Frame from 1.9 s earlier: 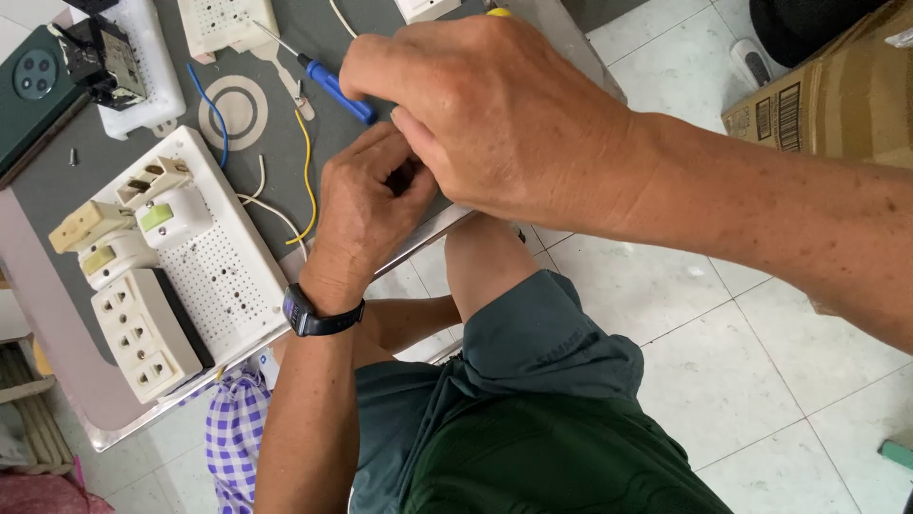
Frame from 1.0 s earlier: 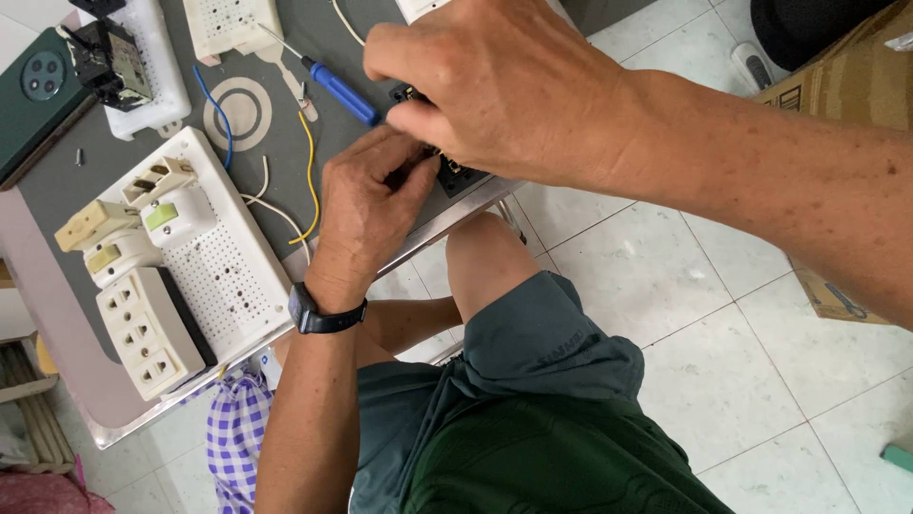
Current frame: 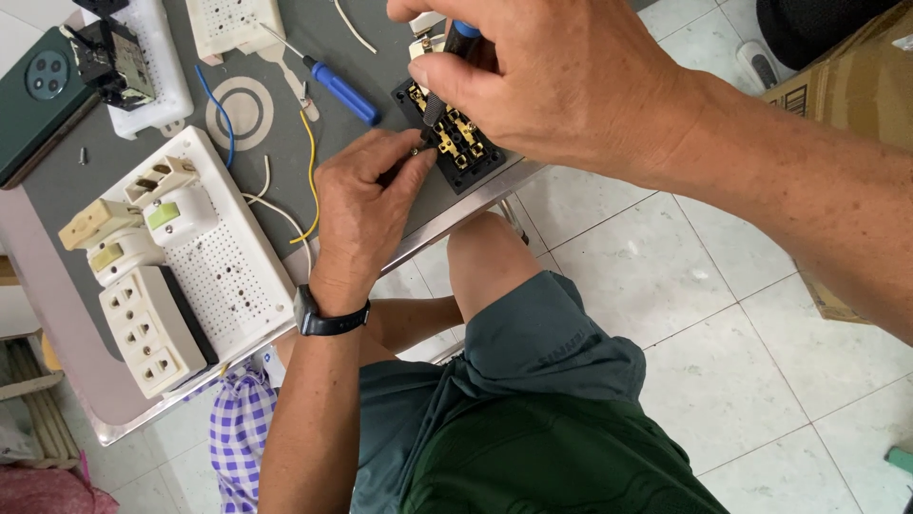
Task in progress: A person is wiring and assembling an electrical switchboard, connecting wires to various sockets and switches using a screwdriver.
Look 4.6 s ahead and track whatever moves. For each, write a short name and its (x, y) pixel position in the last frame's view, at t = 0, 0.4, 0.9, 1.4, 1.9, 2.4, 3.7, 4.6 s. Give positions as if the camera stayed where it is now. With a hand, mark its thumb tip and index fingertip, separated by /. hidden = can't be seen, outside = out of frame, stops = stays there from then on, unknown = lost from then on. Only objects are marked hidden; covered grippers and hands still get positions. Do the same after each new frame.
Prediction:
black socket base with brass contacts: (449, 134) (452, 139) (453, 163) (450, 144) (449, 143) (450, 144) (456, 157) (423, 143)
left hand: (428, 163)/(425, 139) (433, 164)/(425, 147) (438, 161)/(429, 152) (442, 166)/(445, 141) (445, 175)/(446, 133) (446, 168)/(451, 136) (442, 161)/(450, 139) (484, 187)/(488, 152)
right hand: (432, 53)/(409, 12) (435, 68)/(417, 52) (429, 99)/(364, 74) (444, 75)/(388, 63) (444, 73)/(391, 65) (451, 81)/(388, 71) (432, 80)/(390, 66) (387, 95)/(345, 74)

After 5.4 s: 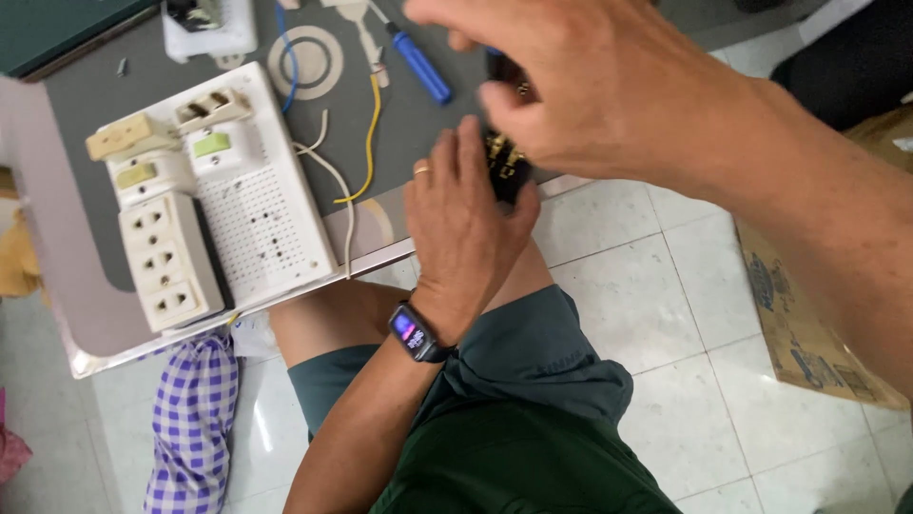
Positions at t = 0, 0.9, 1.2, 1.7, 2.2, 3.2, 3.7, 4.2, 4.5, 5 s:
black screwdriver with blue cap: (498, 69) (481, 64) (485, 68) (492, 75) (493, 77) (602, 10) (539, 198) (634, 167) (612, 189) (615, 227)
yellow wire: (369, 143) (369, 143) (369, 143) (369, 143) (382, 142) (292, 63) (542, 106) (643, 92) (608, 125) (631, 185)
black socket base with brass contacts: (505, 143) (491, 139) (509, 120) stops
left hand: (524, 185)/(470, 117) (488, 199)/(470, 162) (472, 196)/(461, 160) (362, 89)/(359, 48) (395, 76)/(396, 68) (331, 155)/(349, 151) (470, 235)/(443, 254) (525, 234)/(480, 156) (497, 240)/(499, 236) (499, 178)/(507, 197)
right hand: (514, 72)/(424, 3) (448, 61)/(445, 40) (460, 70)/(417, 34) (483, 71)/(424, 41) (486, 82)/(431, 46) outside/(536, 5) (481, 196)/(484, 205) (570, 148)/(576, 180) (548, 183)/(554, 207) (555, 182)/(557, 221)

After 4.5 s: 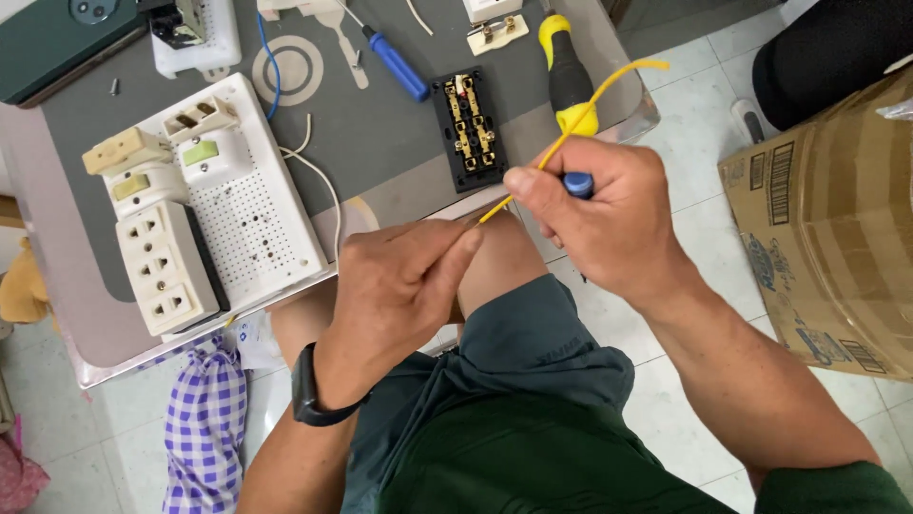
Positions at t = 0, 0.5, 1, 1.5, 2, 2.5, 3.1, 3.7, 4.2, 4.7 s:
black screwdriver with blue cap: (578, 186) (586, 223) (536, 223) (528, 216) (541, 194) (515, 103) (529, 102) (543, 100) (559, 75) (591, 26)
yellow wire: (573, 126) (609, 180) (534, 200) (522, 192) (533, 166) (504, 92) (465, 57) (511, 33) (495, 28) hidden
black socket base with brass contacts: (469, 130) (469, 130) (493, 129) (494, 131) (489, 133) (491, 127) (488, 126) (500, 121) (504, 128) (497, 119)
left hand: (470, 239)/(472, 236) (474, 181)/(484, 199) (464, 130)/(464, 158) (466, 117)/(464, 152) (472, 124)/(465, 148) (467, 132)/(456, 139) (452, 148)/(470, 107) (461, 140)/(483, 118) (461, 132)/(462, 130) (455, 142)/(473, 137)
right hand: (517, 183)/(525, 206) (526, 182)/(531, 220) (512, 180)/(516, 182) (503, 181)/(511, 194) (515, 160)/(523, 164) (509, 101)/(533, 114) (470, 103)/(476, 95) (478, 90)/(493, 94) (466, 102)/(475, 95) outside/(555, 33)

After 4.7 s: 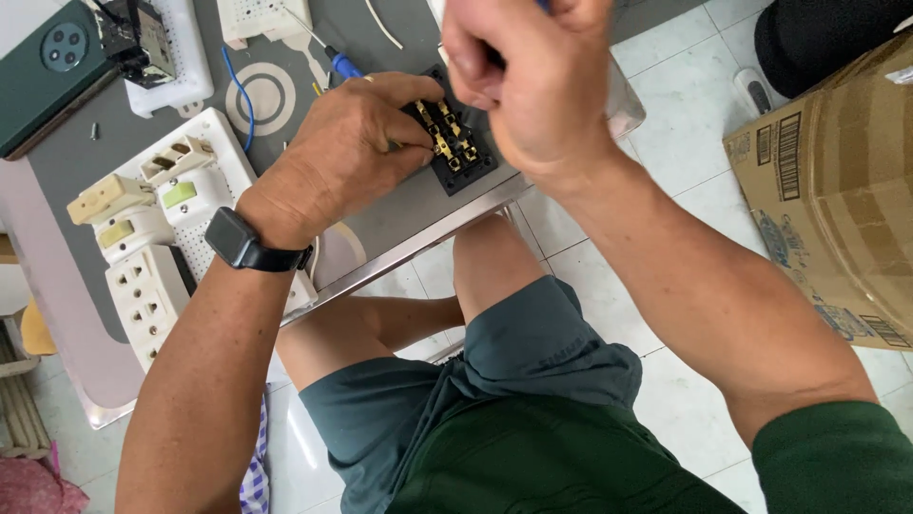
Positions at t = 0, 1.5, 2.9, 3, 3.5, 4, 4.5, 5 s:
black screwdriver with blue cap: (514, 36) hidden hidden hidden hidden (650, 145) (604, 315) (622, 311)
yellow wire: hidden hidden (344, 34) (352, 35) (355, 33) (398, 85) stops
short white wire: (381, 24) (381, 24) (381, 24) (381, 24) (381, 24) (381, 24) (381, 24) outside
black socket base with brass contacts: (448, 133) (450, 181) (451, 162) (455, 172) (454, 159) (454, 126) stops
left hand: (414, 158)/(432, 151) (401, 147)/(413, 138) (410, 143)/(432, 108) (407, 148)/(432, 112) (414, 146)/(428, 102) (262, 133)/(260, 150) (341, 19)/(334, 26) outside/(321, 11)
right hand: (462, 10)/(477, 49) (405, 104)/(385, 95) (408, 101)/(415, 62) (402, 85)/(434, 60) (412, 88)/(413, 58) (716, 85)/(677, 104) (608, 256)/(590, 290) (631, 238)/(611, 281)

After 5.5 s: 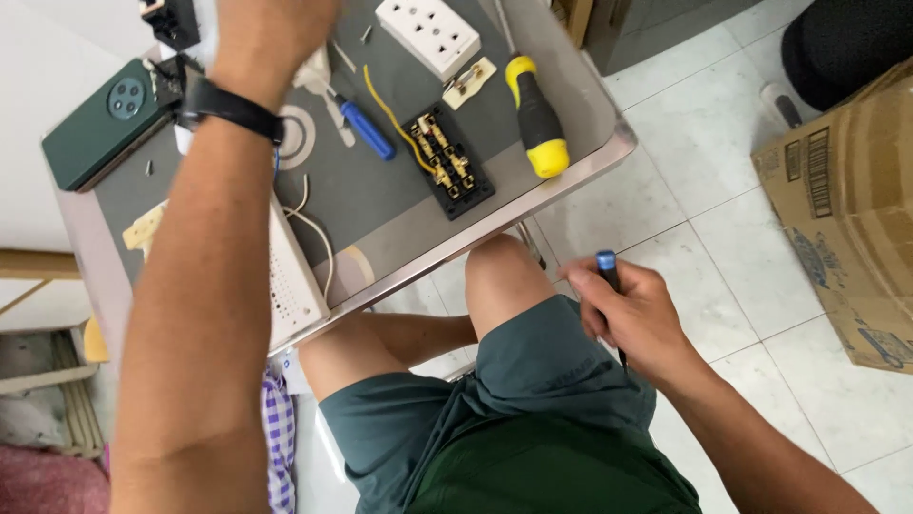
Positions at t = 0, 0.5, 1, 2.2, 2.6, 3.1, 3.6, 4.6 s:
black screwdriver with blue cap: (613, 300) (455, 173) (394, 239) (519, 297) (484, 252) (474, 264) (455, 253) (447, 226)
short white wire: (342, 54) (111, 217) (256, 403) (327, 380) (382, 313) (413, 261) (417, 248) (419, 221)
black socket base with brass contacts: (448, 161) (434, 147) (361, 220) (354, 226) (354, 226) (354, 226) (354, 226) (371, 234)
left hand: (306, 26)/(291, 27) (126, 203)/(145, 209) (263, 374)/(265, 352) (338, 344)/(311, 352) (394, 301)/(380, 254) (363, 268)/(366, 245) (353, 229)/(362, 222) (368, 213)/(346, 239)
right hand: (578, 272)/(567, 277) (431, 201)/(495, 185) (385, 251)/(423, 233) (467, 348)/(449, 297) (431, 292)/(429, 282) (420, 277)/(422, 268) (412, 258)/(416, 257) (432, 232)/(445, 235)

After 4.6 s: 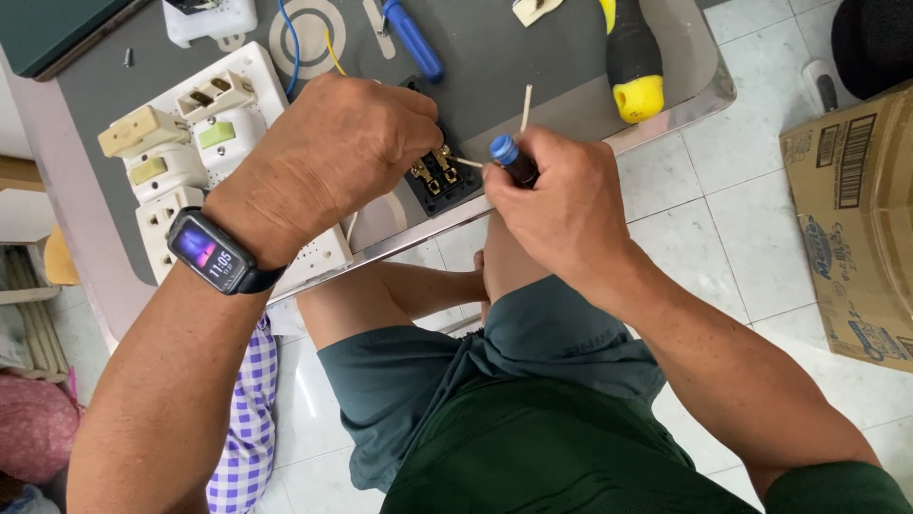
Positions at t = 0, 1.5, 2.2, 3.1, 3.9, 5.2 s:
black screwdriver with blue cap: (515, 163) (568, 217) (575, 205) (524, 183) (514, 140) (473, 80)
short white wire: (516, 143) (542, 198) (548, 190) (519, 158) (502, 129) (408, 34)
black socket base with brass contacts: (435, 160) (419, 143) (419, 143) (439, 151) (429, 157) (446, 157)
left hand: (430, 137)/(400, 165) (409, 184)/(409, 146) (422, 194)/(430, 180) (426, 141)/(439, 125) (427, 136)/(433, 84) (433, 139)/(431, 145)
right hand: (497, 168)/(511, 173) (503, 210)/(510, 201) (514, 205)/(521, 197) (485, 181)/(500, 185) (486, 139)/(502, 150) (408, 88)/(439, 90)

